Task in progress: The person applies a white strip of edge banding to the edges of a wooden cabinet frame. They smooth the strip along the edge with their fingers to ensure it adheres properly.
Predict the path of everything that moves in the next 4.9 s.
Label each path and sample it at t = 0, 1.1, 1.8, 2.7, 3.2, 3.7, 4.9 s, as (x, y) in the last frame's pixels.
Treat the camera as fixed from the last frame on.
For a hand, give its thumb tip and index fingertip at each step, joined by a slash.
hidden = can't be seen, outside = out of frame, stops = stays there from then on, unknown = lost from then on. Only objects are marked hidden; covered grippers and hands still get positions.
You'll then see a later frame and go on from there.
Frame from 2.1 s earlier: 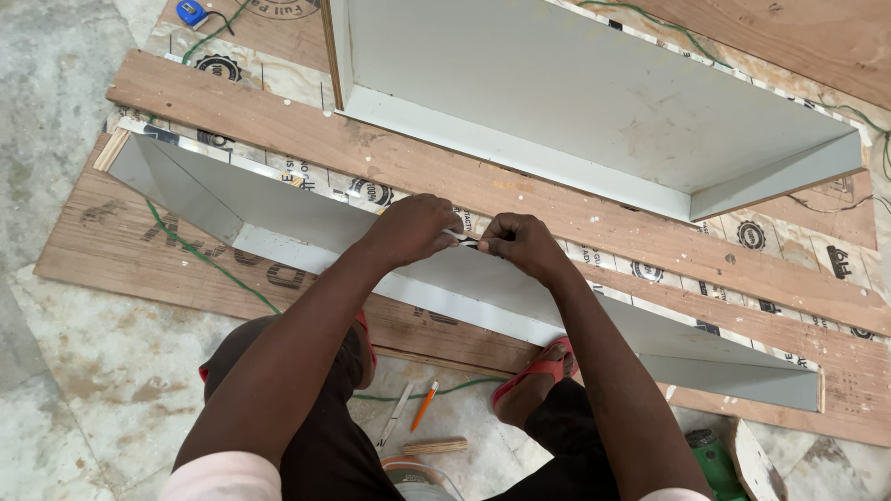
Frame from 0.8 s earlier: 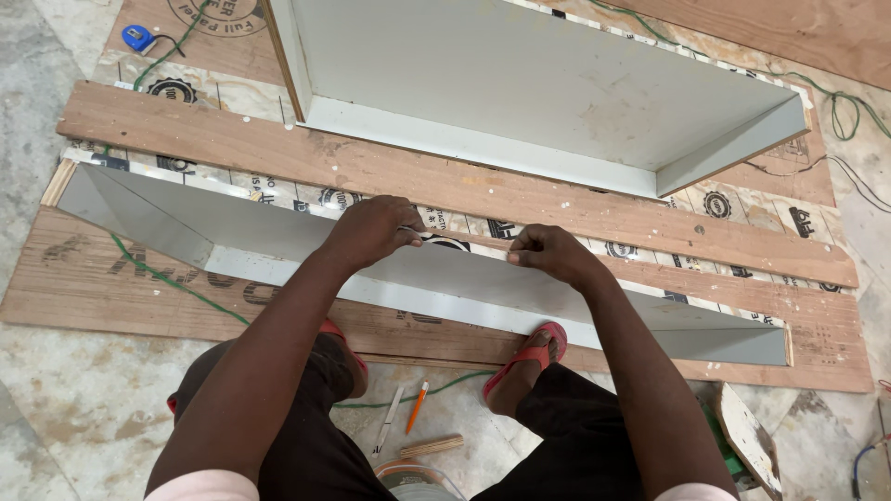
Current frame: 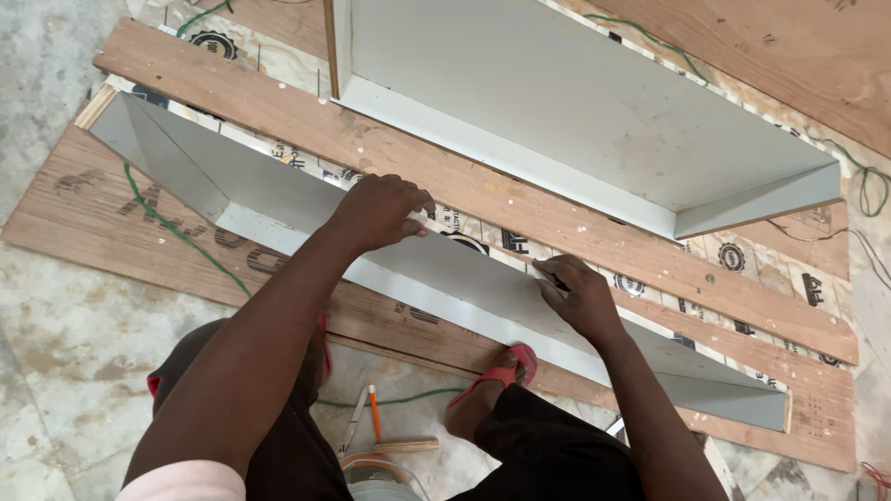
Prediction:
white edge banding strip with black print: (466, 242) (434, 224) (469, 240) (475, 236) (462, 234) (424, 213) (394, 191)
left hand: (424, 235)/(426, 210) (419, 237)/(422, 210) (424, 244)/(429, 216) (427, 241)/(426, 214) (418, 233)/(416, 209) (397, 217)/(398, 199) (357, 183)/(361, 182)
right hand: (537, 282)/(537, 263) (440, 236)/(455, 228) (527, 276)/(521, 256) (536, 277)/(543, 262) (522, 267)/(534, 261) (443, 226)/(445, 218) (404, 204)/(415, 202)

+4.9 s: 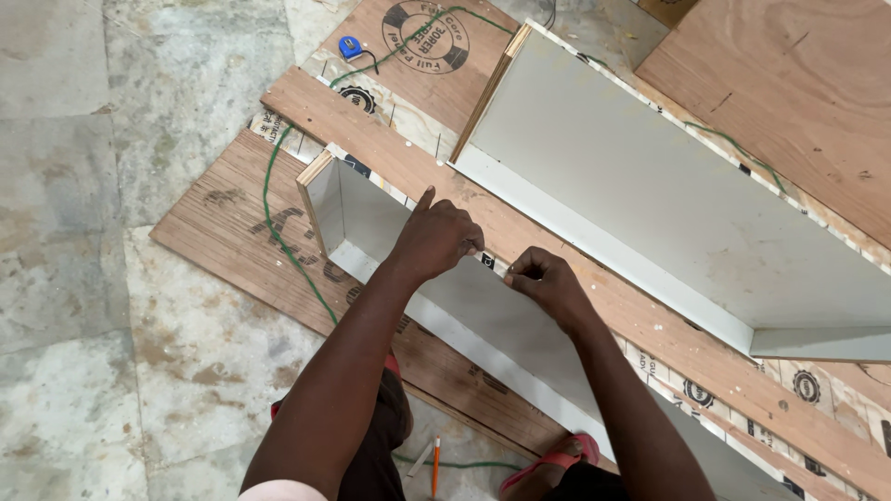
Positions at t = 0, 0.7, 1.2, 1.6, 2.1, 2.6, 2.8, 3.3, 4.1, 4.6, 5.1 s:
white edge banding strip with black print: (498, 267) (469, 250) (468, 252) (470, 253) (458, 242) (455, 240) (453, 235) (431, 218) (420, 208) stops
left hand: (469, 253)/(473, 252) (429, 219)/(416, 226) (435, 222)/(419, 230) (438, 224)/(421, 232) (442, 225)/(424, 232) (433, 228)/(423, 227) (419, 225)/(410, 217) (413, 208)/(403, 211) (410, 199)/(401, 211) stops
right hand: (504, 280)/(513, 280) (479, 258)/(489, 259) (478, 260)/(490, 259) (479, 254)/(485, 248) (460, 245)/(472, 244) (450, 239)/(467, 239) (441, 228)/(453, 225) (409, 199)/(418, 196) (376, 173)/(382, 172) (366, 163)/(375, 164) (361, 162)/(379, 166)

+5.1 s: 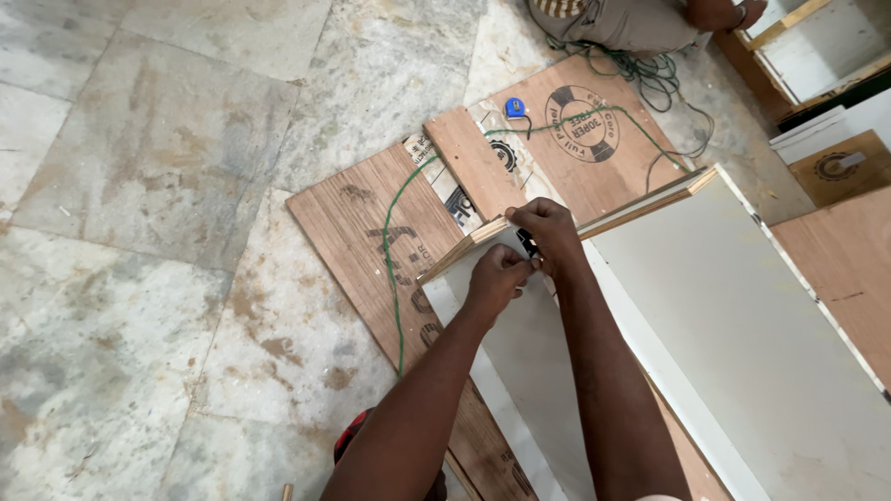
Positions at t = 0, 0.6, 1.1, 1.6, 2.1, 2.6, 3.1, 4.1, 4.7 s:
white edge banding strip with black print: (543, 276) (546, 276) (543, 275) (529, 244) (548, 271) (548, 265) (548, 269) (543, 272) (540, 271)
left hand: (539, 261)/(524, 265) (540, 262)/(525, 266) (524, 259)/(521, 259) (517, 259)/(519, 258) (535, 250)/(519, 251) (539, 251)/(521, 251) (536, 249)/(519, 249) stops
right hand: (508, 209)/(523, 220) (510, 209)/(521, 217) (526, 230)/(524, 222) (515, 230)/(528, 214) (512, 213)/(515, 197) (513, 210)/(507, 199) (518, 206)/(518, 209) (507, 207)/(519, 217) (505, 212)/(514, 210)

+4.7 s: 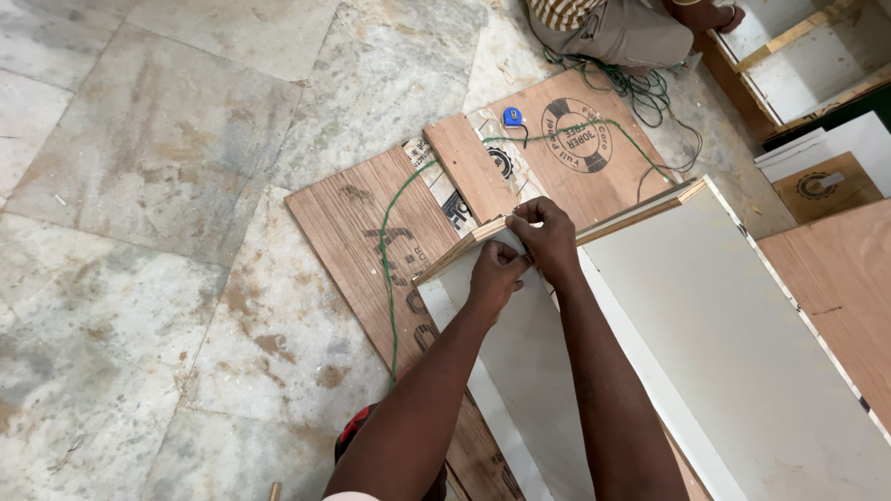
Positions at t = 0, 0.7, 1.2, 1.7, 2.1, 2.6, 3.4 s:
white edge banding strip with black print: (543, 280) (545, 278) (536, 274) (534, 263) (527, 241) (600, 356) (662, 460)
left hand: (533, 256)/(516, 257) (533, 255)/(516, 255) (528, 254)/(513, 255) (514, 248)/(512, 249) (496, 250)/(504, 244) (498, 246)/(503, 240) (539, 273)/(559, 254)
right hand: (511, 220)/(519, 219) (531, 220)/(520, 215) (519, 227)/(515, 219) (531, 230)/(529, 217) (517, 241)/(529, 237) (545, 277)/(555, 261) (576, 344)/(595, 318)

